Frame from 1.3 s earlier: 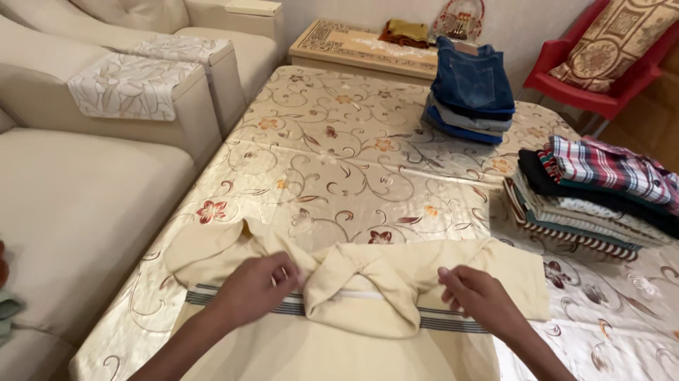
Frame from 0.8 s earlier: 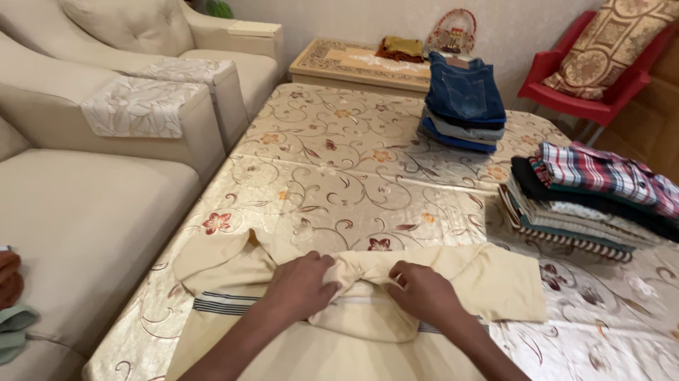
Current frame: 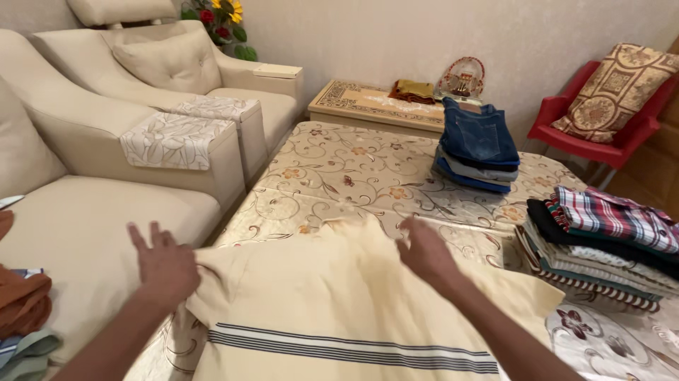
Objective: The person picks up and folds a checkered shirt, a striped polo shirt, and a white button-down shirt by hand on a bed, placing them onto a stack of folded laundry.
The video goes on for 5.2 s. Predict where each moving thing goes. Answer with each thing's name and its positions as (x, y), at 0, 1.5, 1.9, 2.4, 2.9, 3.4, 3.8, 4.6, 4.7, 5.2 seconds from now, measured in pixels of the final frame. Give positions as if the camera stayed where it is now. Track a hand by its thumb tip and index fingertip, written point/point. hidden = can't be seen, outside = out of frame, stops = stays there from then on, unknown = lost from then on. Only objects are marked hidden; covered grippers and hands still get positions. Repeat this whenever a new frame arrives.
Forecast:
cream polo shirt with dark stripes: (350, 344) (370, 256) (368, 260) (372, 275) (376, 292) (393, 344) (387, 321) (392, 298) (383, 306) (375, 278)
left hand: (190, 270)/(179, 252) (321, 205)/(307, 188) (345, 227)/(346, 212) (277, 286)/(259, 259) (260, 334)/(236, 340) outside outside/(358, 349) (339, 349)/(330, 309) (302, 346)/(293, 307) (364, 298)/(350, 266)
right hand: (399, 243)/(403, 228) (439, 224)/(450, 214) (403, 234)/(410, 226) (488, 301)/(498, 298) outside outside outside/(407, 357) (464, 350)/(476, 325) (490, 361)/(505, 336) (413, 299)/(422, 277)

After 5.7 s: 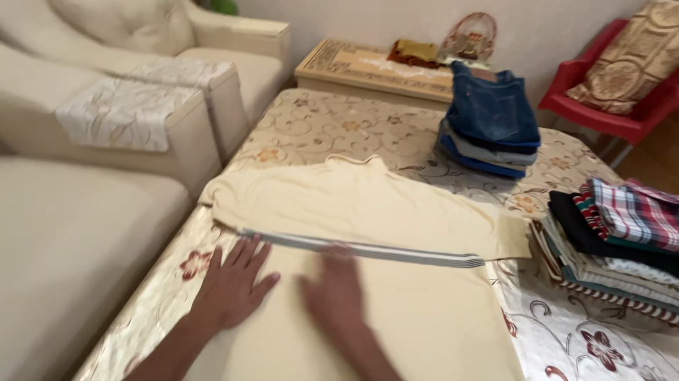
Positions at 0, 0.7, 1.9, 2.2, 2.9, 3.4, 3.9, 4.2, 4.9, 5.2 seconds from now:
cream polo shirt with dark stripes: (355, 294) (350, 332) outside outside outside (369, 376) (359, 304) (362, 281) (364, 288) (359, 277)
left hand: (274, 280)/(261, 247) (280, 306)/(274, 271) outside outside outside outside (253, 285)/(260, 275) (267, 258)/(271, 252) (279, 271)/(276, 260) (266, 266)/(258, 263)
right hand: (303, 277)/(328, 248) (413, 328)/(437, 299) outside outside outside outside (481, 323)/(470, 318) (470, 278)/(466, 278) (487, 303)/(497, 296) (496, 295)/(499, 291)

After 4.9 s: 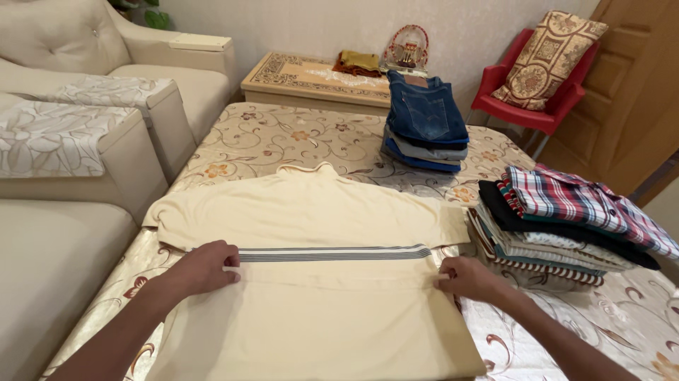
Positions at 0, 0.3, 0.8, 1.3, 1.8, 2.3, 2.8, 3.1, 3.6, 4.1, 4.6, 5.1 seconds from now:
cream polo shirt with dark stripes: (324, 284) (317, 274) (315, 252) (315, 262) outside outside (302, 363) (291, 354) (260, 368) (273, 376) (288, 363) (315, 358)
left hand: (237, 277)/(233, 267) (222, 274)/(214, 272) (248, 224)/(248, 214) (285, 264)/(274, 234) outside/(278, 353) outside/(236, 356) (150, 358)/(135, 316) (60, 332)/(63, 345) (44, 316)/(22, 303) (104, 366)/(81, 324) (278, 322)/(264, 279) (305, 307)/(292, 264)
right hand: (438, 285)/(447, 277) (444, 276)/(448, 272) (392, 223)/(398, 204) (355, 272)/(367, 242) outside/(410, 360) outside/(373, 360) (285, 354)/(302, 312) (275, 344)/(291, 303) outside/(136, 328) (131, 380)/(155, 327) (322, 319)/(335, 283) (492, 304)/(498, 282)

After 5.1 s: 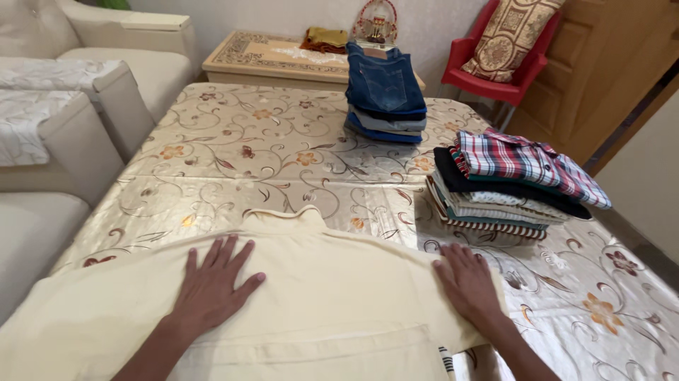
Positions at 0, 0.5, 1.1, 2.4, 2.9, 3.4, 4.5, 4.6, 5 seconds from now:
cream polo shirt with dark stripes: (276, 323) (290, 335) (274, 351) (274, 302) (281, 330) (278, 333) (281, 364) (282, 372) (289, 315)
left hand: (263, 277)/(251, 239) (200, 318)/(195, 299) (154, 361)/(156, 326) (283, 281)/(279, 255) (184, 288)/(169, 261) (166, 377)/(159, 329) (240, 379)/(228, 338) (275, 380)/(265, 339) (221, 298)/(205, 263)
right hand: (438, 265)/(445, 246) (378, 320)/(377, 296) (374, 351)/(380, 320) (302, 266)/(310, 244) (371, 275)/(395, 250) (391, 335)/(408, 301) (347, 362)/(364, 325) (311, 371)/(329, 330) (384, 291)/(394, 263)

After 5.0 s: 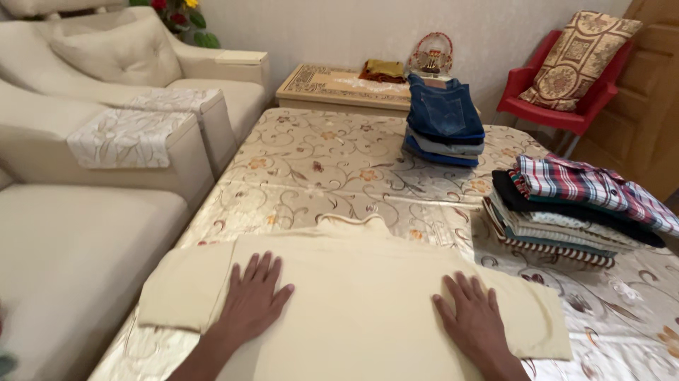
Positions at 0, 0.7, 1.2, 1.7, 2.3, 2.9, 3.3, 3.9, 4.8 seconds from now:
cream polo shirt with dark stripes: (350, 312) (337, 307) (341, 302) (345, 310) (347, 298) (340, 318) (330, 327) (313, 324) (327, 305)
left hand: (295, 288)/(282, 258) (317, 272)/(308, 241) (453, 317)/(433, 269) (485, 320)/(459, 264) (492, 316)/(462, 259) (425, 256)/(412, 268) (416, 289)/(405, 272) (333, 255)/(326, 243) (161, 270)/(153, 276)
right hand: (438, 301)/(448, 276) (390, 268)/(401, 248) (505, 299)/(518, 284) (540, 308)/(565, 309) (535, 264)/(541, 271) (421, 290)/(428, 294) (430, 299)/(441, 283) (371, 275)/(387, 256) (216, 280)/(232, 256)

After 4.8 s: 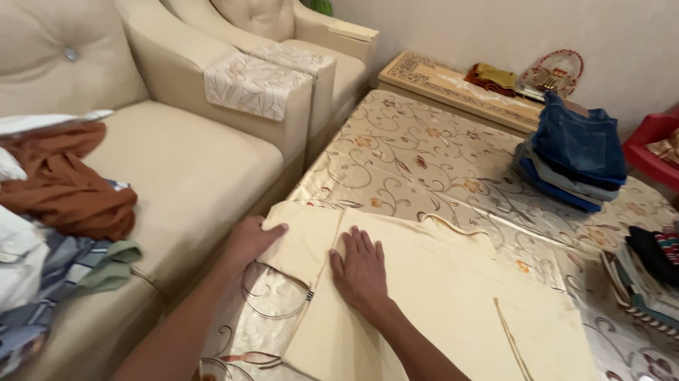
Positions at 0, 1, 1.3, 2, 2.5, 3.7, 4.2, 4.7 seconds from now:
cream polo shirt with dark stripes: (430, 312) (448, 320) (448, 315) (454, 316) (452, 317) (452, 315) (458, 319) (492, 340)
left hand: (284, 228)/(273, 230) (379, 231)/(376, 219) (388, 283)/(390, 266) (394, 275)/(390, 242) (382, 276)/(384, 242) (349, 283)/(330, 255) (350, 300)/(341, 283) (451, 308)/(437, 302)
right hand: (333, 253)/(347, 235) (412, 240)/(405, 231) (414, 245)/(411, 244) (414, 253)/(435, 237) (378, 269)/(390, 248) (335, 249)/(347, 252) (365, 252)/(369, 265) (451, 289)/(450, 300)

